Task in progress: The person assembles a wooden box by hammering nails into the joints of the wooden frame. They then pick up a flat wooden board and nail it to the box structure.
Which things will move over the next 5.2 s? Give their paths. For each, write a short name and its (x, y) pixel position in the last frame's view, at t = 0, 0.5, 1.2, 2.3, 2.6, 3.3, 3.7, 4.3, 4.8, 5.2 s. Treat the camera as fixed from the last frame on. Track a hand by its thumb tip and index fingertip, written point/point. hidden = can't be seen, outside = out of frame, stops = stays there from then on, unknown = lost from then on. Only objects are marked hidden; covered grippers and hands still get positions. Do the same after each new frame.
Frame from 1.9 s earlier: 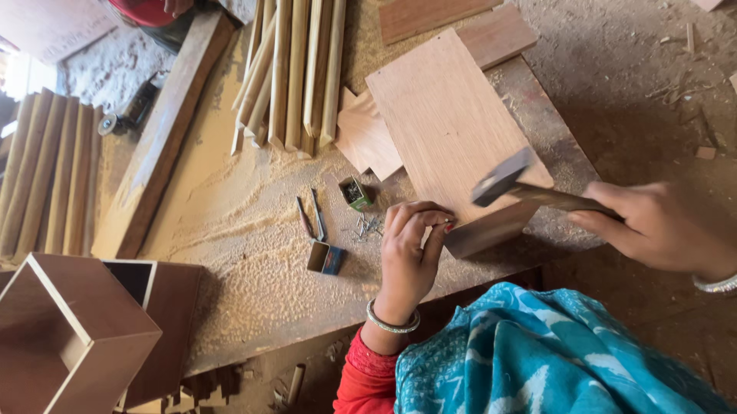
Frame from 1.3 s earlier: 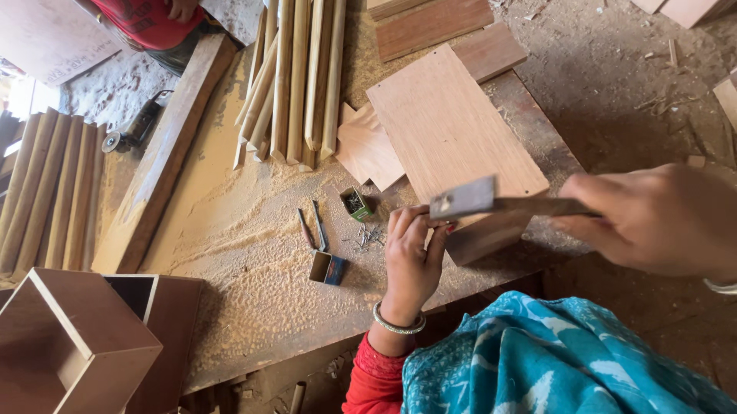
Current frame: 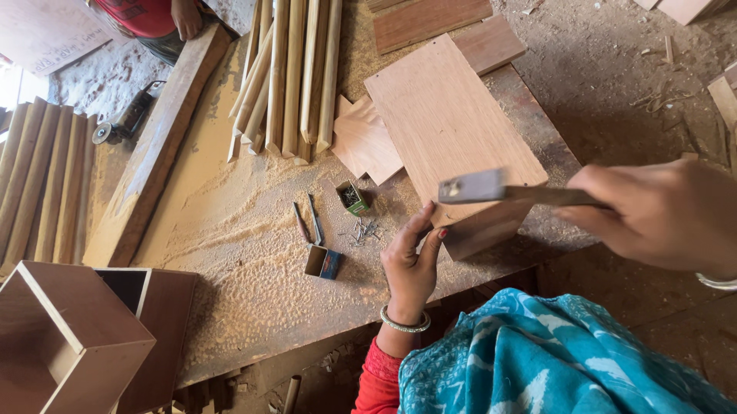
hammer with wooden handle: (536, 195) (658, 204) (536, 198) (571, 162) (560, 198) (584, 224) stops
light plywood box frame: (455, 140) (455, 140) (455, 140) (453, 156) (434, 158) (406, 197) (507, 137) (511, 131) (459, 142) (459, 140)
left hand: (445, 230)/(429, 207) (445, 232)/(433, 210) (445, 228)/(430, 206) (425, 202)/(410, 173) (417, 207)/(410, 179) (327, 230)/(320, 228) (420, 212)/(433, 205) (458, 203)/(459, 197) (421, 219)/(421, 219) (381, 234)/(379, 235)
right hand: (562, 224)/(575, 205) (562, 232)/(571, 210) (572, 220)/(579, 193) (590, 168)/(590, 203) (544, 200)/(555, 203) (511, 192)/(505, 195) (627, 117)/(636, 108) (470, 168)/(476, 130) (433, 201)/(444, 157) (427, 210)/(441, 167)

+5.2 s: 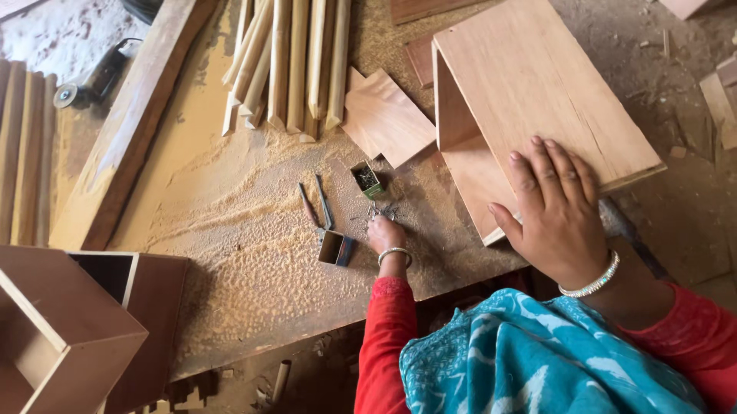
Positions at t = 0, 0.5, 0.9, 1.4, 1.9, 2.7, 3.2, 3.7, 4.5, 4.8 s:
hammer with wooden handle: (620, 224) (620, 224) (620, 224) (620, 224) (585, 192) (720, 156) (681, 147) (665, 42) (652, 130) (653, 130)
light plywood box frame: (530, 121) (549, 119) (548, 119) (559, 121) (559, 121) (559, 121) (559, 121) (559, 121) (540, 134) (542, 135)
small metal nail: hidden hidden (373, 226) (543, 193) (600, 163) (614, 166) hidden hidden (600, 175) (600, 175)
left hand: (387, 222)/(384, 223) (385, 224)/(384, 222) (380, 226)/(377, 228) (564, 208)/(563, 201) (626, 167)/(629, 159) (635, 174)/(638, 167) (654, 179)/(653, 171) (631, 176)/(626, 172) (480, 173)/(487, 170) (493, 179)/(498, 166)
right hand: (493, 204)/(516, 154) (498, 210)/(526, 157) (502, 230)/(522, 171) (656, 140)/(661, 120) (584, 209)/(586, 191) outside/(733, 171) (721, 168)/(731, 144) (673, 140)/(676, 124) (620, 155)/(610, 155) (619, 157)/(606, 154)

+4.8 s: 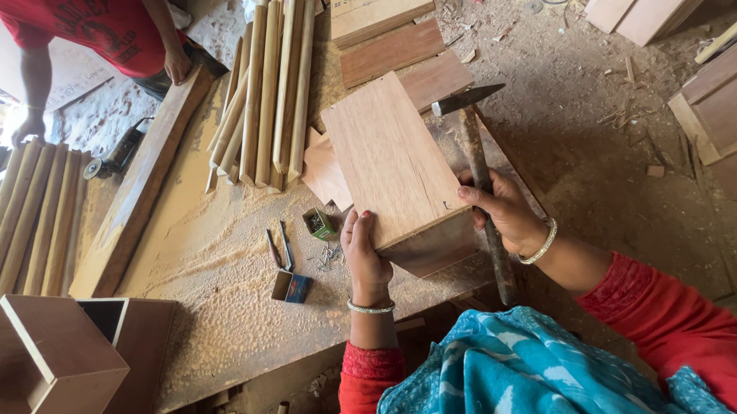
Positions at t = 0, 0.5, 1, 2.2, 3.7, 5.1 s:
hammer with wooden handle: (478, 167) (480, 165) (481, 164) (489, 166) (489, 217) (512, 246)
light plywood box frame: (400, 175) (401, 174) (398, 174) (404, 164) (418, 155) (405, 168)
left hand: (365, 212)/(371, 202) (367, 215)/(372, 200) (367, 216)/(373, 202) (421, 222)/(397, 202) (450, 219)/(442, 207) (449, 222)/(444, 207)
right hand: (463, 190)/(462, 187) (463, 191)/(464, 188) (463, 190)/(464, 189) (467, 192)/(469, 191) (493, 238)/(487, 234) (519, 254)/(520, 227)

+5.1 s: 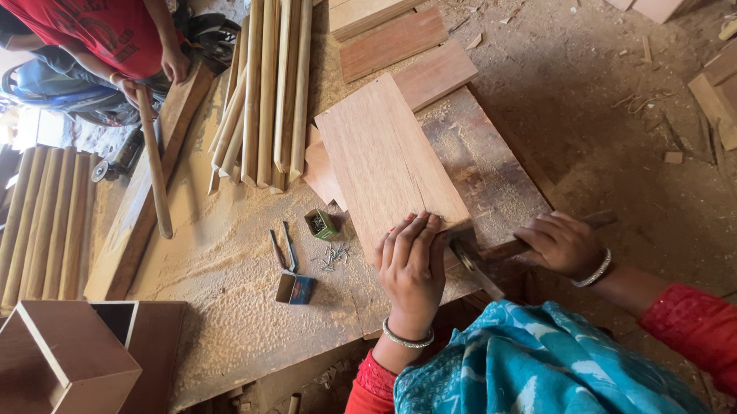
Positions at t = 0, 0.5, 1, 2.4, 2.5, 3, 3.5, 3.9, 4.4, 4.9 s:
hammer with wooden handle: (510, 247) (511, 204) (509, 193) (643, 30) (483, 157) (501, 191) (513, 140) (534, 167) (556, 196) (575, 220)
left hand: (441, 230)/(435, 215) (440, 229)/(434, 214) (440, 229)/(434, 212) (438, 228)/(402, 207) (438, 230)/(402, 207) (440, 229)/(394, 209) (418, 237)/(390, 216) (350, 260)/(313, 263) (333, 268)/(332, 263) (329, 260)/(330, 259)
right hand: (519, 254)/(519, 227) (544, 225)/(555, 206) (546, 214)/(570, 201) (548, 191)/(551, 181) (522, 197)/(533, 188) (532, 215)/(555, 192) (535, 175)/(557, 161) (479, 165)/(491, 180) (529, 201)/(532, 227) (569, 236)/(565, 267)

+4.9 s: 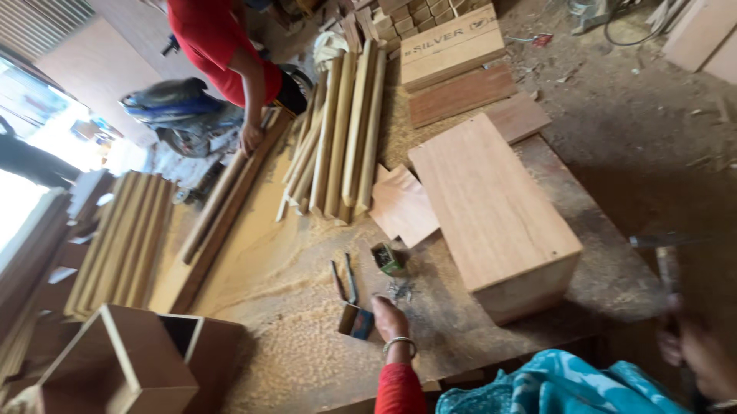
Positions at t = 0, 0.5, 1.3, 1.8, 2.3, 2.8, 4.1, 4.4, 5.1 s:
hammer with wooden handle: (670, 282) (656, 283) (667, 284) (600, 256) (553, 259) (571, 255) (570, 304) (578, 293) (546, 271)
small metal nail: hidden (428, 280) (483, 272) (490, 271) (489, 271) (490, 271) (490, 280) hidden hidden
left hand: (386, 298)/(386, 297) (424, 284)/(416, 272) (483, 276)/(481, 272) (485, 277)/(484, 273) (485, 278)/(486, 276) (486, 281)/(485, 268) (480, 291)/(481, 265) stops
right hand: (663, 298)/(660, 333) (664, 301)/(661, 328) (674, 302)/(670, 332) (625, 281)/(643, 280) (588, 283)/(603, 262) (604, 279)/(626, 259) (604, 313)/(596, 280) (597, 310)/(605, 282) (578, 289)/(599, 265)

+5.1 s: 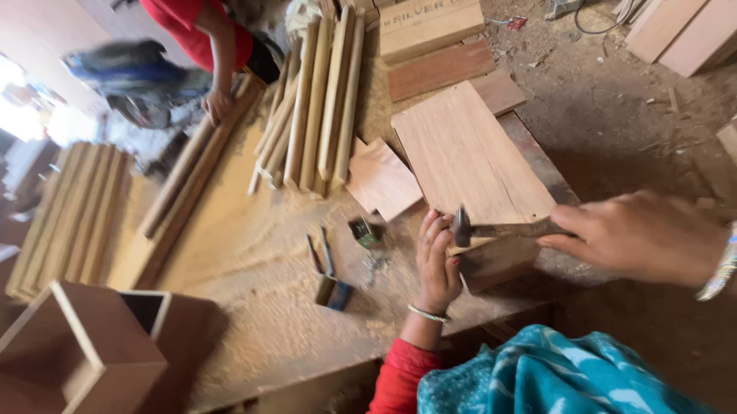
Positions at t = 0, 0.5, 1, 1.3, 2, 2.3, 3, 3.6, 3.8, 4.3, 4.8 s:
hammer with wooden handle: (518, 230) (530, 208) (595, 158) (621, 89) (538, 205) (611, 179) (579, 245) (588, 251) (588, 251) hidden hidden
light plywood box frame: (476, 182) (476, 182) (476, 182) (476, 182) (476, 182) (476, 182) (424, 210) (422, 219) (447, 195) (502, 174) (466, 180)
left hand: (457, 254)/(455, 231) (455, 254)/(452, 228) (455, 255)/(427, 226) (451, 253)/(427, 218) (459, 252)/(440, 221) (454, 247)/(453, 224) (359, 279)/(357, 263) (352, 285)/(353, 255) (412, 256)/(398, 226) (520, 202)/(493, 168) (459, 243)/(458, 238)
right hand: (546, 251)/(565, 228) (564, 233)/(566, 211) (550, 205)/(553, 183) (596, 192)/(591, 184) (577, 229)/(608, 212) (615, 191)/(618, 226) (574, 255)/(593, 252) (532, 261)/(543, 241) (548, 242)/(542, 228) (580, 234)/(568, 217) (568, 237)/(553, 233)

